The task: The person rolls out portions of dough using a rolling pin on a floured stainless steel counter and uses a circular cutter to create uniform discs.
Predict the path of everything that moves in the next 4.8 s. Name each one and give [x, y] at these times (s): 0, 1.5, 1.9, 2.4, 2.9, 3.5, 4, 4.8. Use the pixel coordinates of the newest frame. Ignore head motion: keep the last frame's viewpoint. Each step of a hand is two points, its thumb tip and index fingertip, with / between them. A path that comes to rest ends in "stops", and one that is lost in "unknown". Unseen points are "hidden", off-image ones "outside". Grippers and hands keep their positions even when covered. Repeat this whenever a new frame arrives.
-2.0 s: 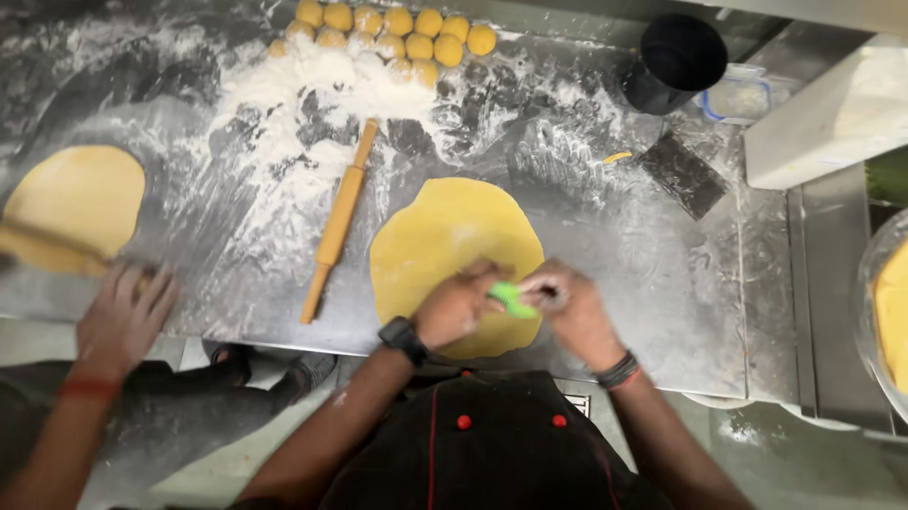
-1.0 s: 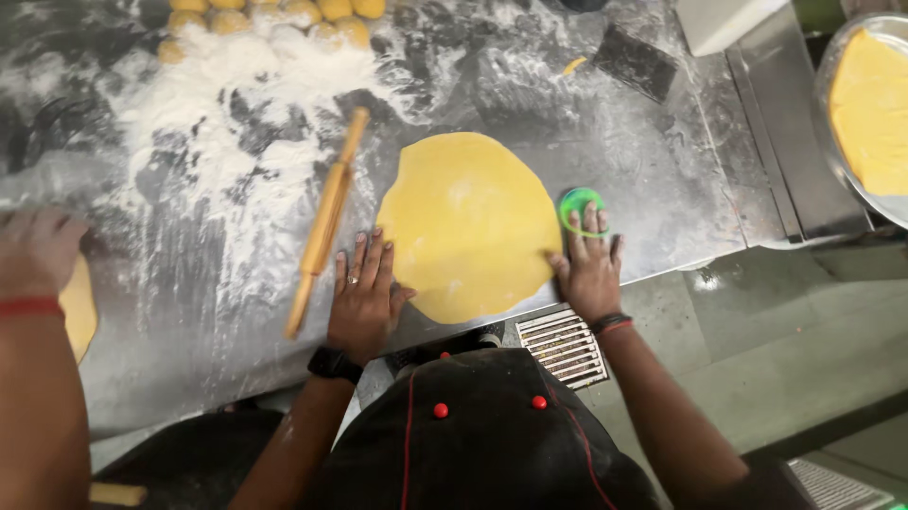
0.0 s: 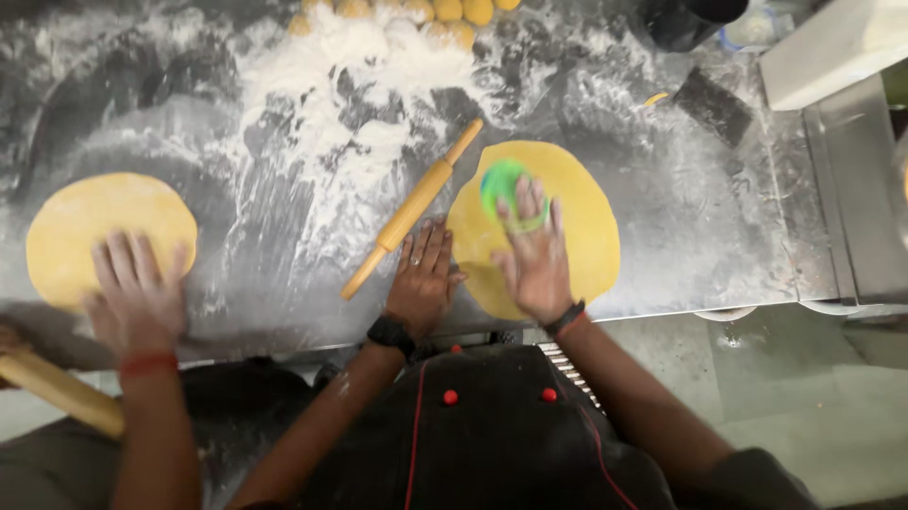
green round plastic dough tool: [509, 191] [561, 213] [635, 183] [673, 183] stops
large round yellow dough sheet: [533, 229] [533, 229] [533, 229] [516, 241] [450, 297] [728, 272] outside outside
left hand: [464, 274]/[449, 235] [457, 284]/[449, 244] [464, 284]/[444, 250] [411, 255]/[434, 238] [489, 257]/[490, 232] [446, 285]/[446, 260] [552, 252]/[563, 200] [521, 247]/[446, 206]
right hand: [492, 255]/[501, 205] [560, 275]/[567, 223] [666, 185]/[680, 162] [560, 216]/[565, 213] [561, 257]/[542, 259] outside/[870, 235] [721, 257]/[709, 248] [502, 26]/outside

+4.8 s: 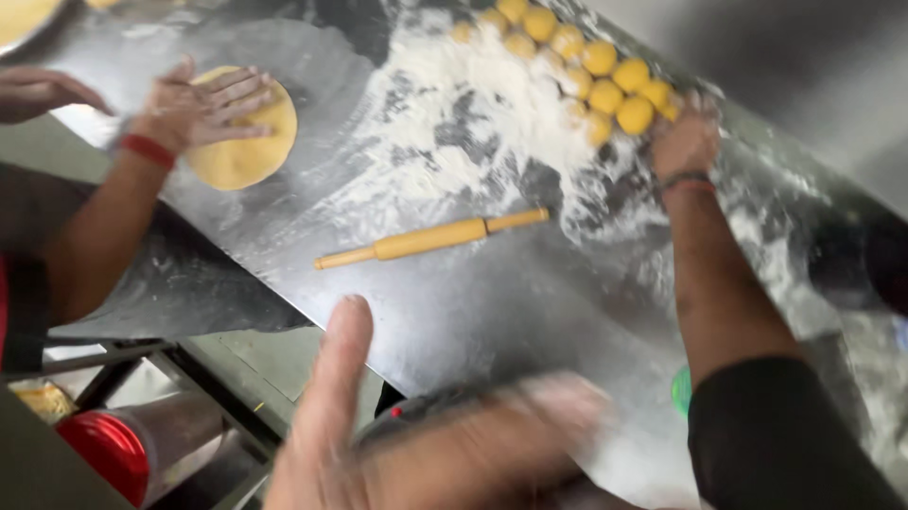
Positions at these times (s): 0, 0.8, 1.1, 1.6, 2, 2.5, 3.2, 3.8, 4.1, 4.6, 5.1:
wooden rolling pin: [431, 238] [411, 325] [400, 313] [397, 303] [397, 312] [391, 310] [378, 322] [408, 342] [478, 314] [503, 253] [494, 242]
yellow dough portion: [672, 109] [511, 138] [486, 154] [493, 129] [473, 126] [477, 136] [479, 268] [470, 297] [476, 313] stops
left hand: [447, 346]/[407, 261] [393, 341]/[382, 291] [375, 322]/[366, 275] [366, 310]/[361, 268] [363, 322]/[361, 278] [362, 311]/[357, 266] [342, 333]/[356, 292] [378, 354]/[395, 319] [439, 321]/[446, 282] [456, 253]/[459, 211] [443, 241]/[443, 194]
right hand: [654, 123]/[674, 92] [498, 156]/[497, 131] [439, 189]/[461, 137] [493, 138]/[489, 105] [452, 158]/[473, 111] [469, 151]/[484, 111] [479, 282]/[498, 248] [448, 293]/[478, 252] [523, 369]/[525, 334] [571, 296]/[564, 278] [570, 283]/[552, 258]

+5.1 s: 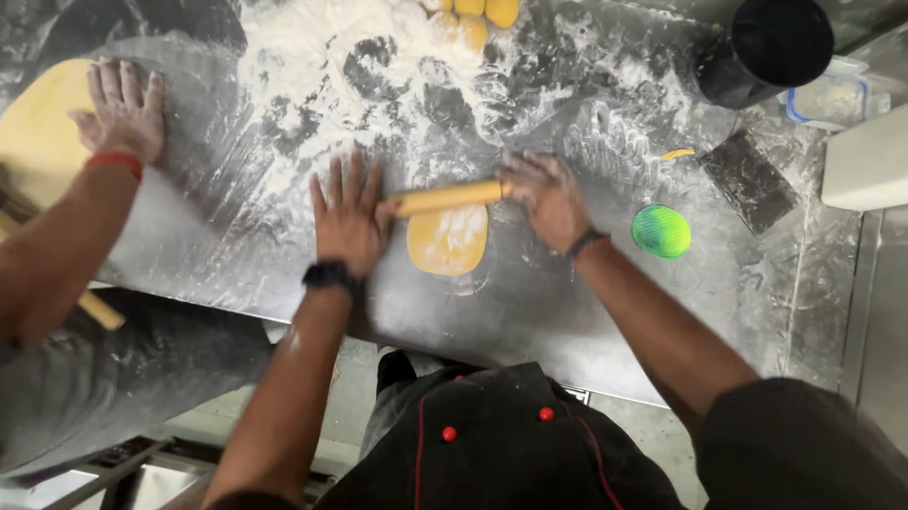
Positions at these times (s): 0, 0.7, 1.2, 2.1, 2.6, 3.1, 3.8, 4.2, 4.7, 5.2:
wooden rolling pin: [445, 197] [449, 192] [448, 238] [456, 247] [446, 200] [448, 232] [432, 177] [457, 349] [376, 302] [368, 301]
yellow dough portion: [447, 235] [447, 235] [447, 235] [447, 235] [447, 235] [447, 235] [447, 235] [419, 260] [429, 245] [332, 69]
left hand: [394, 211]/[376, 168] [395, 203]/[374, 166] [374, 263]/[370, 228] [373, 275]/[372, 241] [357, 235]/[357, 207] [363, 262]/[359, 232] [349, 213]/[347, 198] [416, 353]/[400, 302] [341, 322]/[320, 274] [341, 317]/[321, 272]
right hand: [525, 201]/[500, 185] [525, 188]/[505, 173] [533, 235]/[509, 216] [551, 243]/[523, 225] [532, 203]/[507, 186] [530, 221]/[500, 210] [511, 169]/[487, 159] [472, 245]/[464, 242] [452, 193]/[444, 180] [360, 104]/[356, 93]

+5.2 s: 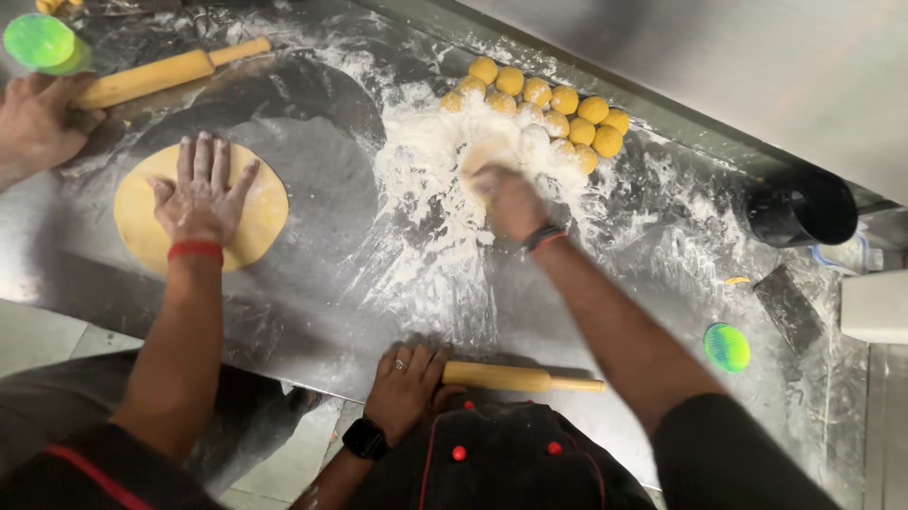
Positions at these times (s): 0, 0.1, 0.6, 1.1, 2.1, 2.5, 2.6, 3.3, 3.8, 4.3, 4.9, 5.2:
wooden rolling pin: [490, 377] [495, 380] [499, 380] [508, 389] [532, 403] [566, 376] [574, 325] [595, 266] [595, 294] [588, 375] [594, 398] [582, 263]
yellow dough portion: [490, 170] [479, 198] [667, 300] [642, 329] [662, 369] [639, 344] [635, 352] stops
left hand: [462, 390]/[445, 343] [463, 391]/[447, 346] [462, 384]/[458, 341] [466, 390]/[471, 352] [488, 407]/[490, 366] [522, 381]/[517, 352] [533, 336]/[531, 313] [529, 271]/[542, 245] [528, 285]/[536, 260] [503, 365]/[518, 329] [495, 400]/[513, 360] [498, 284]/[499, 258]
right hand: [482, 191]/[478, 180] [462, 209]/[462, 201] [705, 266]/[698, 258] [658, 355]/[654, 335] [582, 341]/[600, 295] [590, 331]/[588, 300] [626, 313]/[618, 298] [662, 295]/[650, 275] [675, 322]/[653, 301] [671, 391]/[647, 367] [674, 407]/[653, 379] [659, 286]/[638, 267]

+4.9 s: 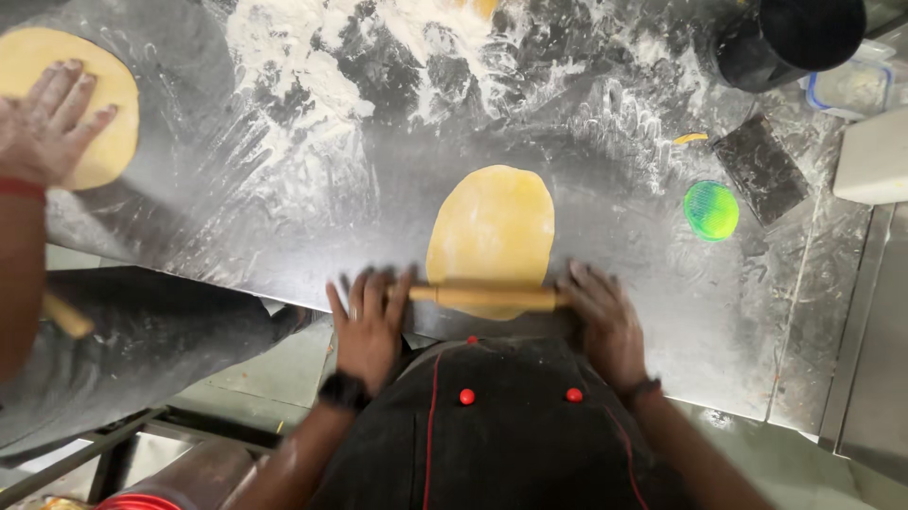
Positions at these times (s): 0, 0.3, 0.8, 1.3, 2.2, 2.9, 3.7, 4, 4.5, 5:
wooden rolling pin: [494, 297] [491, 147] [498, 181] [494, 277] [485, 174] [498, 153] [321, 130] [303, 118] [303, 118] [317, 120]
yellow dough portion: [491, 241] [491, 241] [491, 241] [491, 241] [491, 241] [491, 241] [469, 252] [453, 252] [427, 284] [617, 225]
left hand: [390, 305]/[404, 261] [389, 176]/[391, 147] [399, 190]/[401, 161] [407, 276]/[415, 235] [386, 182]/[390, 152] [417, 160]/[422, 134] [278, 206]/[268, 187] [313, 251]/[312, 231] [497, 277]/[500, 237] [322, 188]/[278, 142]
right hand: [587, 304]/[563, 275] [583, 170]/[559, 149] [584, 198]/[560, 179] [590, 287]/[565, 259] [579, 183]/[549, 161] [594, 177]/[571, 157] [516, 182]/[522, 150] [478, 171]/[483, 169] [531, 250]/[512, 235] [570, 228]/[583, 186]

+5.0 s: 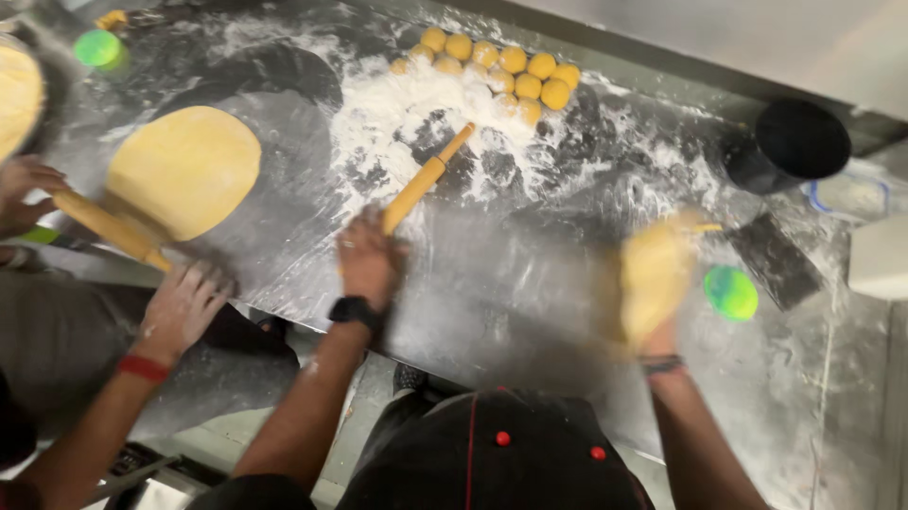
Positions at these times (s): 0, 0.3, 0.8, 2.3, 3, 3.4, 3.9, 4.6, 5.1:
wooden rolling pin: [411, 194] [411, 213] [412, 306] [568, 274] [556, 333] [563, 267] [559, 284] [568, 259] [558, 351]
yellow dough portion: [655, 279] [574, 288] stops
left hand: [409, 245]/[383, 208] [377, 257]/[367, 240] [350, 319]/[354, 298] [487, 274]/[498, 247] [472, 321]/[492, 287] [480, 261]/[492, 237] [473, 276]/[487, 248] [501, 255]/[516, 225] [489, 331]/[515, 296]
right hand: [615, 283]/[624, 249] [514, 314]/[520, 271] [388, 205]/[391, 168] [655, 302]/[649, 277] [637, 365]/[623, 339] [631, 306]/[628, 285] [637, 305]/[623, 281] [656, 284]/[640, 272] [645, 382]/[643, 353]

